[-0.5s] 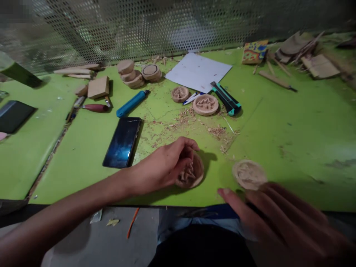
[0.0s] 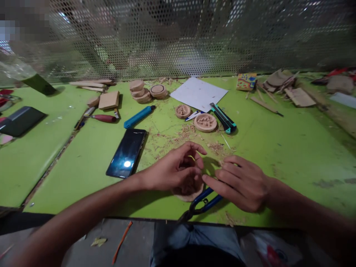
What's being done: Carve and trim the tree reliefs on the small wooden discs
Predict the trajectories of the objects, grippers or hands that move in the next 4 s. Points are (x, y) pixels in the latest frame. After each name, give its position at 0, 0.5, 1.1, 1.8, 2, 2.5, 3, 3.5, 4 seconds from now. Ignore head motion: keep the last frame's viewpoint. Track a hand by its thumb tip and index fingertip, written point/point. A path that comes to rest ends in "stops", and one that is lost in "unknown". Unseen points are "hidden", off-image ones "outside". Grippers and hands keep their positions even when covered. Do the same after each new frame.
blue-handled snips: (197, 206) (200, 170) (202, 143) stops
left hand: (200, 171)/(205, 156) (180, 143)/(177, 131) (197, 166)/(197, 149) (200, 169)/(197, 151) (198, 173)/(199, 155) (199, 180)/(204, 166) (198, 173)/(199, 154) (199, 176)/(200, 158) (181, 197)/(197, 159)

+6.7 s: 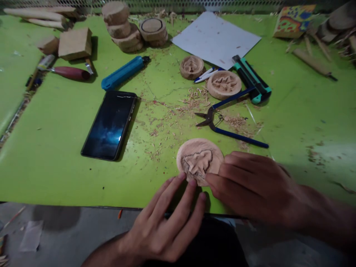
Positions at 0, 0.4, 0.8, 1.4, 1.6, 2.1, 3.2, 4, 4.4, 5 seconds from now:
left hand: (190, 211)/(203, 197) (190, 212)/(204, 197) (196, 215)/(201, 197) (183, 177)/(197, 146) (182, 178)/(201, 145) (189, 182)/(203, 140) (188, 193)/(211, 148) (193, 189)/(210, 148) (191, 187)/(210, 146) (193, 185)/(207, 145)

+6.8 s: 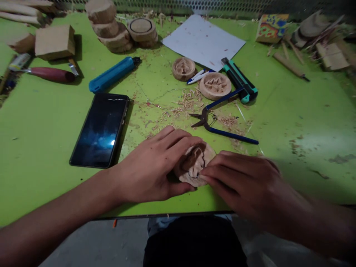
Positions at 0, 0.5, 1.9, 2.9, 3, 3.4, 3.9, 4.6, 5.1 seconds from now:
right hand: (211, 175)/(204, 178) (218, 178)/(207, 180) (216, 179)/(203, 180) (212, 179)/(204, 180) (212, 179)/(204, 180) (214, 180)/(203, 180) (215, 176)/(203, 175) (212, 176)/(198, 180) (215, 180)/(198, 181)

